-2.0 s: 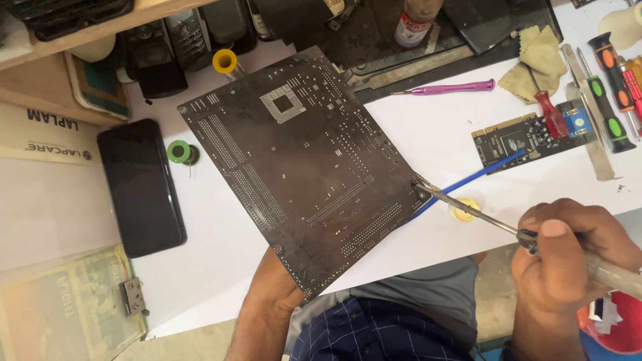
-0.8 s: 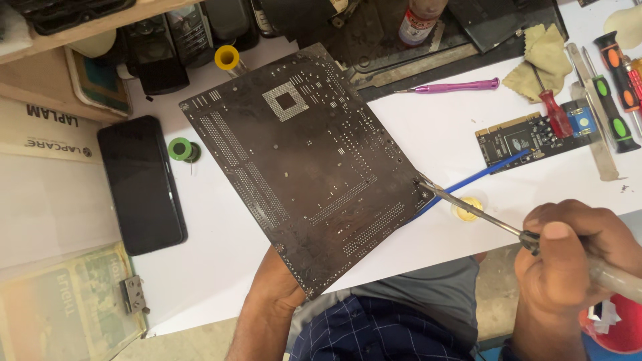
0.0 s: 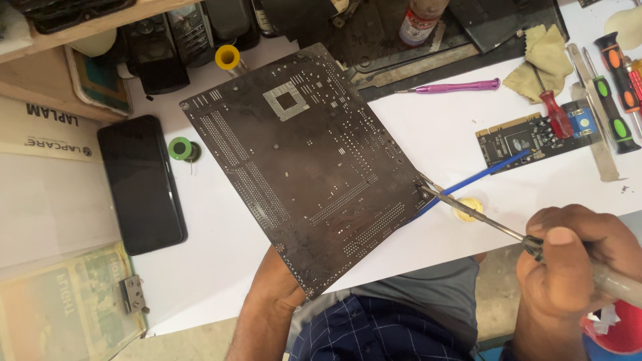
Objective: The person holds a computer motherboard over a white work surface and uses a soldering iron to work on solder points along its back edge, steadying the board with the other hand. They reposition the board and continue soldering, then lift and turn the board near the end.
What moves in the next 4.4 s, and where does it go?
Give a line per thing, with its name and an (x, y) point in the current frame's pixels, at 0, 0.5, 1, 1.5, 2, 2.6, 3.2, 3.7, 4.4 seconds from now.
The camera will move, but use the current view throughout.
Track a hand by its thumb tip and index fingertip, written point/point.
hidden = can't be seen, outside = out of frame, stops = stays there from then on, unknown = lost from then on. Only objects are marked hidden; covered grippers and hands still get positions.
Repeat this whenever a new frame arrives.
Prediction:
soldering iron: (533, 245) (536, 244) (534, 243) (529, 248) (548, 235) (530, 239) (538, 241) (532, 247) (533, 245)
right hand: (561, 236)/(556, 240) (567, 233)/(558, 240) (558, 234)/(553, 240) (555, 233)/(546, 245) (580, 221)/(558, 238) (562, 222)/(548, 236) (569, 224)/(553, 238) (558, 236)/(551, 245) (563, 232)/(553, 241)

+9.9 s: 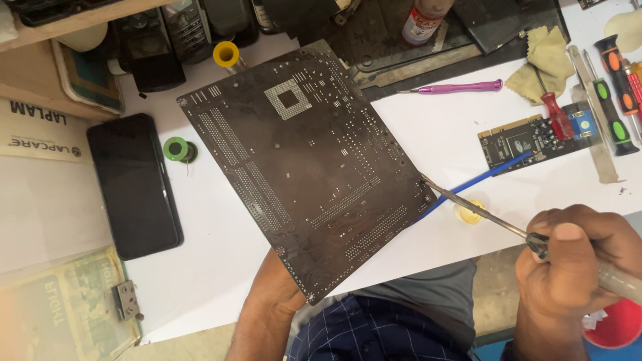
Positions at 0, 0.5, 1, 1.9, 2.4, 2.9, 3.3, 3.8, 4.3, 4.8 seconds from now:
soldering iron: (538, 243) (535, 242) (536, 244) (542, 250) (544, 250) (558, 248) (550, 253) (544, 249) (547, 244) (560, 247)
right hand: (568, 232)/(558, 241) (567, 230)/(558, 239) (566, 231)/(556, 238) (572, 241)/(561, 247) (560, 234)/(557, 239) (579, 239)/(567, 239) (580, 247)/(571, 250) (569, 242)/(562, 247) (570, 230)/(562, 238) (592, 229)/(572, 246)

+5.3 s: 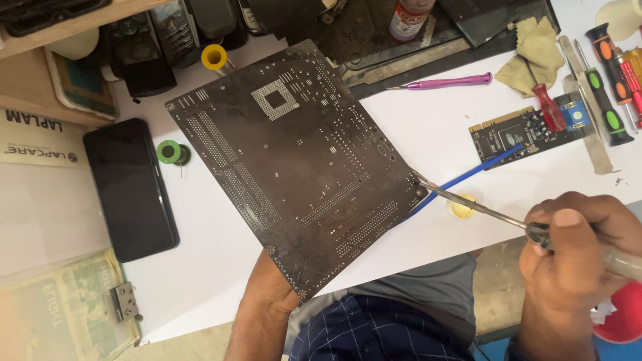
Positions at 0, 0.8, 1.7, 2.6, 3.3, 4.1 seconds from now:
right hand: (571, 215)/(557, 229) (568, 223)/(553, 234) (565, 224)/(555, 232) (565, 219)/(555, 233) (555, 225)/(549, 235) (558, 218)/(550, 231)

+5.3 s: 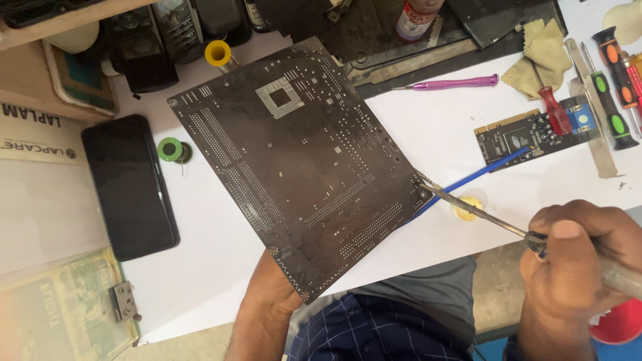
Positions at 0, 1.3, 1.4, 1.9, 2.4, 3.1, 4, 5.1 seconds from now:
right hand: (563, 230)/(555, 239) (567, 234)/(557, 243) (568, 236)/(559, 242) (570, 240)/(563, 243) (572, 239)/(563, 244) (572, 239)/(563, 242) (571, 238)/(560, 244) (575, 234)/(562, 245)

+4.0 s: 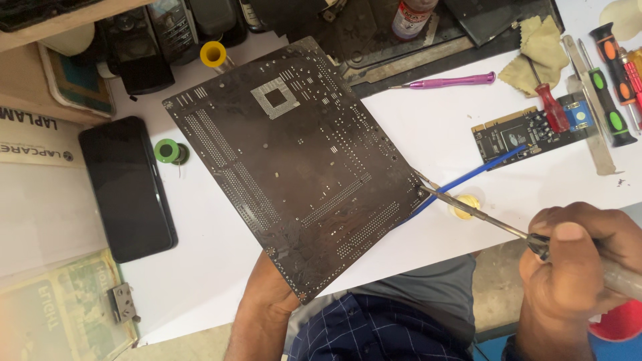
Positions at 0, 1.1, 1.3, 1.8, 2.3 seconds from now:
right hand: (570, 235)/(558, 242) (573, 231)/(560, 242) (572, 231)/(559, 242) (585, 227)/(567, 241) (576, 227)/(561, 237)

